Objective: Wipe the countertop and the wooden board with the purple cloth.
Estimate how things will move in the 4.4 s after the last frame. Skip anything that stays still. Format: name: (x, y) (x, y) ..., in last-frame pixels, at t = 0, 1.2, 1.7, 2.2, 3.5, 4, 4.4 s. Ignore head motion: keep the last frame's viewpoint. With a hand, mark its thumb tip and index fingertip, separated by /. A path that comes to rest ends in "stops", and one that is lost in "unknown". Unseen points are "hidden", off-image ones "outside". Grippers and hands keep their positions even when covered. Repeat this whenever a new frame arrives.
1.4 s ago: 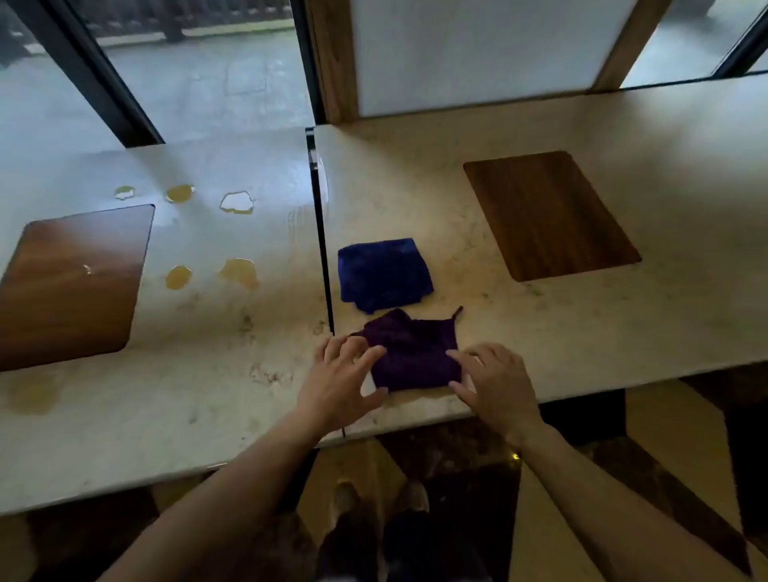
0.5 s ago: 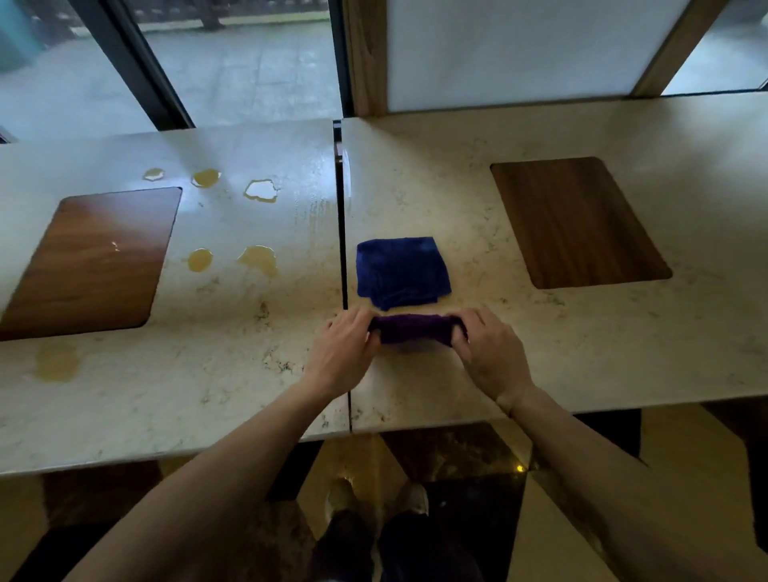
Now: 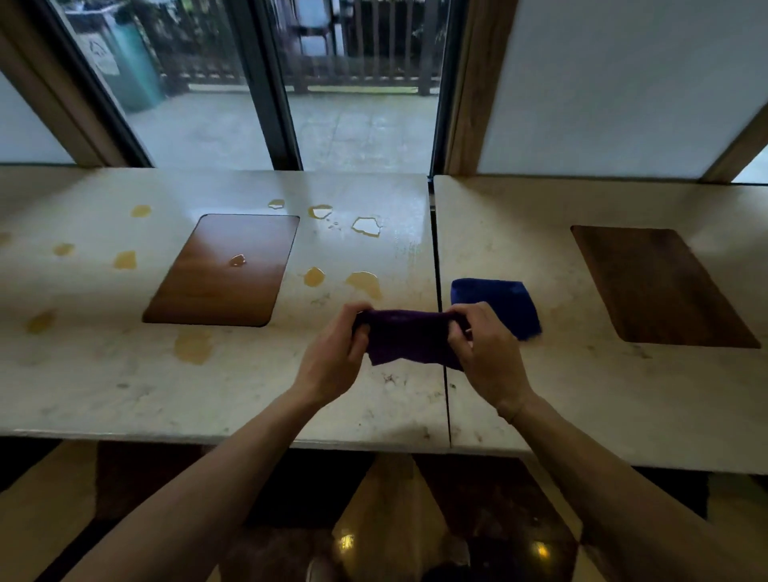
purple cloth: (410, 335) (397, 403) (395, 386) (400, 282) (374, 288) (341, 370) (367, 238)
left hand: (362, 324)/(371, 310) (345, 354)/(349, 344) (308, 338)/(306, 321) (310, 342)/(309, 314) (311, 336)/(312, 310) (260, 284)/(256, 267) (260, 286)/(256, 276)
right hand: (454, 319)/(449, 314) (385, 398)/(400, 375) (360, 386)/(384, 355) (372, 286)/(391, 268) (350, 298)/(364, 276) (308, 371)/(339, 346) (341, 241)/(359, 225)

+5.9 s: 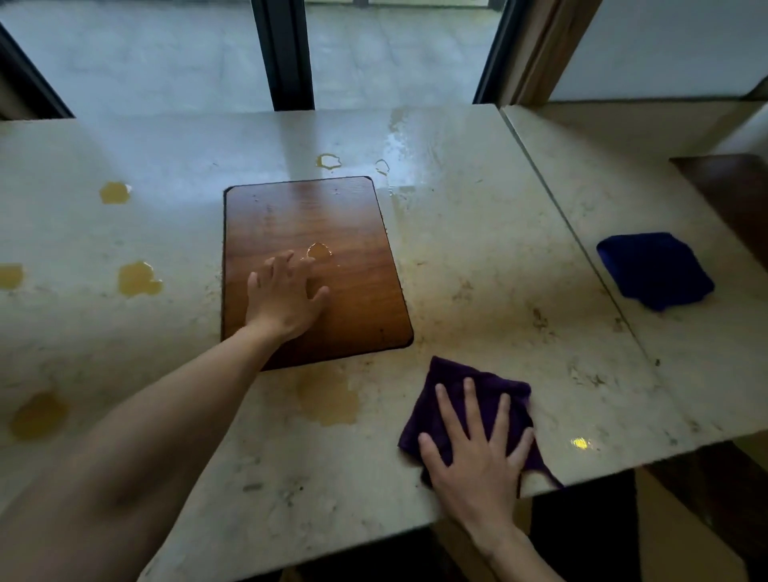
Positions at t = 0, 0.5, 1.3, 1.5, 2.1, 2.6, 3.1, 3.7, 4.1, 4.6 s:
purple cloth: (469, 424) (415, 233) (331, 150) (340, 203) (347, 467) (314, 216) (271, 123) (278, 327) (230, 533) (169, 315)
left hand: (322, 288)/(308, 262) (304, 304)/(293, 280) (302, 313)/(295, 278) (302, 307)/(294, 278) (217, 323)/(209, 306) (213, 315)/(212, 296) (219, 327)/(219, 296) (207, 320)/(202, 297) (28, 358)/(19, 325) (18, 355)/(21, 324)
right hand: (417, 440)/(437, 391) (379, 235)/(394, 209) (309, 161)/(304, 142) (316, 220)/(310, 196) (294, 481)/(312, 433) (277, 214)/(288, 189) (245, 132)/(245, 113) (246, 349)/(242, 313) outside/(184, 520) (123, 322)/(133, 282)

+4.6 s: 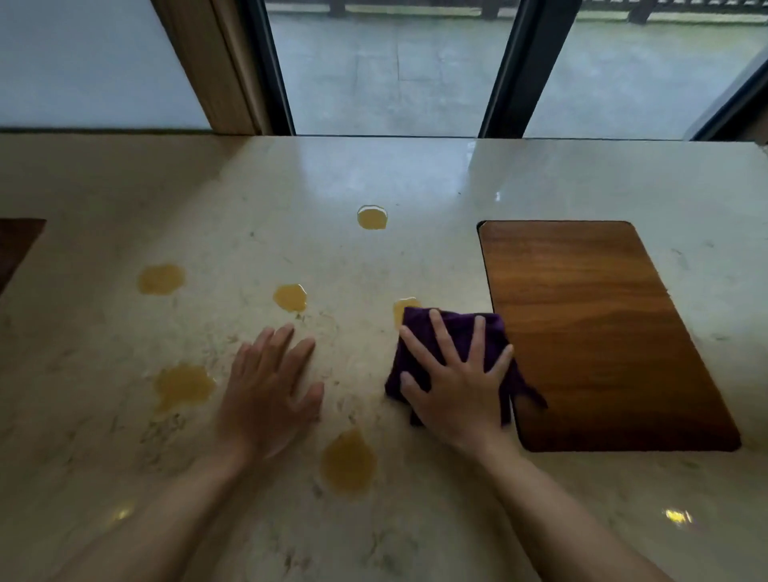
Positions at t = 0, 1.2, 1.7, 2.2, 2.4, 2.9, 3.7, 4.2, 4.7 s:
purple cloth: (451, 364) (415, 383) outside (401, 288) (408, 195) (366, 178) outside (302, 434) (353, 174)
left hand: (315, 387)/(305, 349) (315, 383)/(306, 345) (317, 383)/(308, 346) (304, 382)/(299, 348) (307, 387)/(303, 350) (306, 384)/(302, 346) (306, 380)/(301, 349) (186, 337)/(190, 311) (187, 349)/(195, 318)
right hand: (405, 365)/(409, 320) (379, 409)/(379, 358) outside/(333, 547) (364, 280)/(374, 247) (376, 194)/(382, 170) (340, 186)/(336, 163) outside (256, 416)/(275, 363) (324, 179)/(329, 156)

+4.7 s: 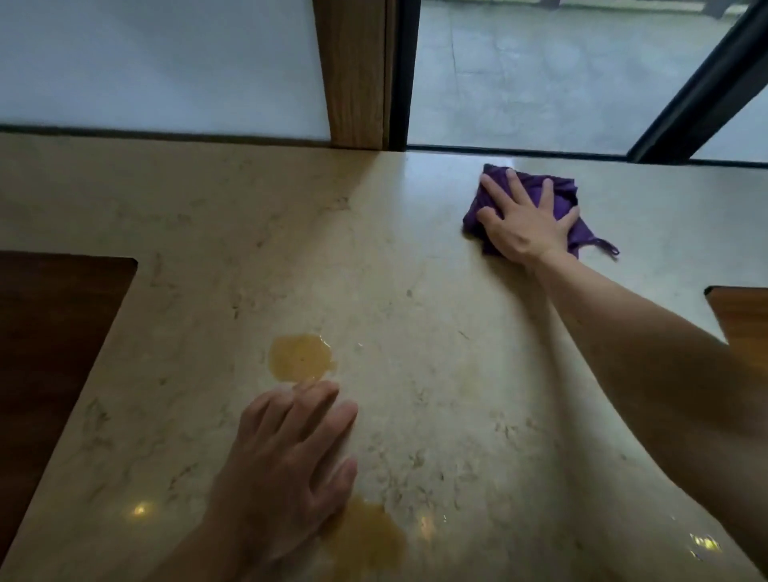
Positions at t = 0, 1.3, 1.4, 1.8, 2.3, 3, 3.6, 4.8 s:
purple cloth: (523, 210) outside outside (438, 439) (430, 177) (382, 409) outside (335, 201)
left hand: (344, 464)/(345, 412) (345, 459)/(344, 408) (343, 457)/(344, 409) (315, 445)/(329, 418) (339, 453)/(340, 414) (286, 455)/(298, 434) (14, 483)/(14, 436) (52, 448)/(67, 392)
right hand: (485, 214)/(485, 183) outside outside (380, 420)/(407, 366) (392, 177)/(395, 148) (330, 421)/(331, 363) outside (301, 206)/(305, 178)

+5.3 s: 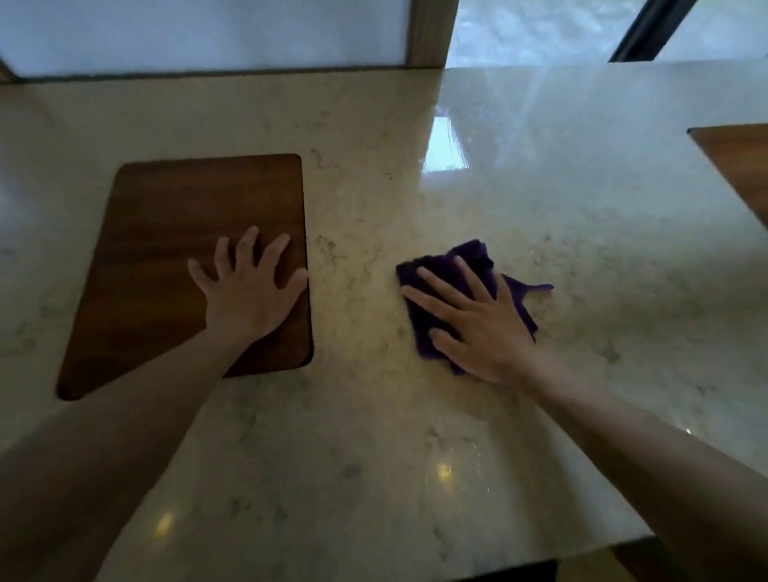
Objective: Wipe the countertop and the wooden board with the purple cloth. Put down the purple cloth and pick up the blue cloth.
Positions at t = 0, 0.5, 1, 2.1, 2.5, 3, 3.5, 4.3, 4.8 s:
purple cloth: (461, 305) (442, 554) (408, 280) (479, 359) (552, 526) (561, 547) outside outside outside
left hand: (302, 273)/(284, 244) (257, 382)/(249, 336) (262, 392)/(250, 353) (262, 408)/(247, 365) (501, 558)/(470, 498) (527, 530)/(515, 499) outside outside outside
right hand: (433, 341)/(414, 295) outside/(387, 508) (368, 268)/(364, 230) (435, 381)/(413, 335) (515, 574)/(487, 498) (586, 538)/(580, 492) outside unknown

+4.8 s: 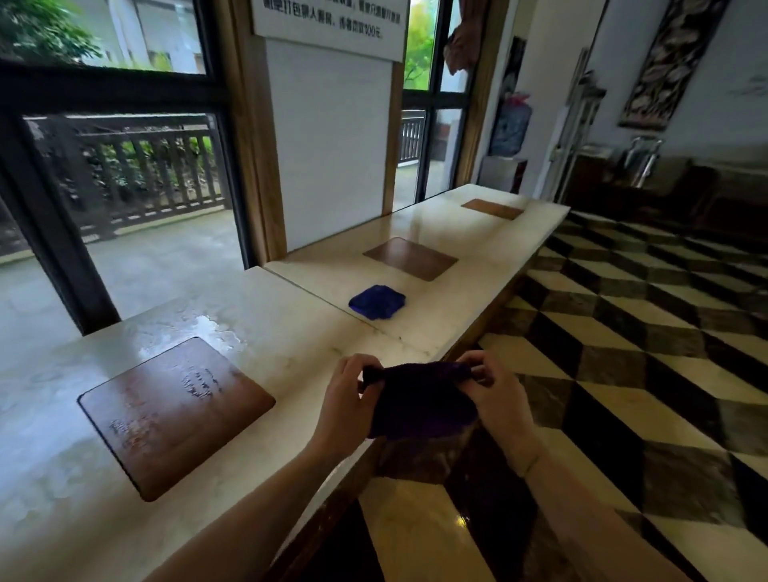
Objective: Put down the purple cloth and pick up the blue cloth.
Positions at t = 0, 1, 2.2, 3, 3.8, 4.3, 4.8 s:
purple cloth: (419, 400) (495, 304) (421, 333) stops
blue cloth: (377, 301) (377, 301) (377, 301) (378, 305) (385, 294) (378, 255) (372, 240)
left hand: (375, 378)/(385, 368) (469, 290)/(476, 282) (401, 325)/(402, 319) (365, 301)/(346, 299) (370, 280)/(369, 279) (359, 253)/(358, 249) (346, 239)/(344, 236)
right hand: (453, 370)/(453, 359) (521, 287)/(520, 283) (423, 305)/(419, 304) (382, 291)/(376, 285) (382, 285)/(375, 283) (382, 242)/(379, 241) (374, 222)/(372, 221)

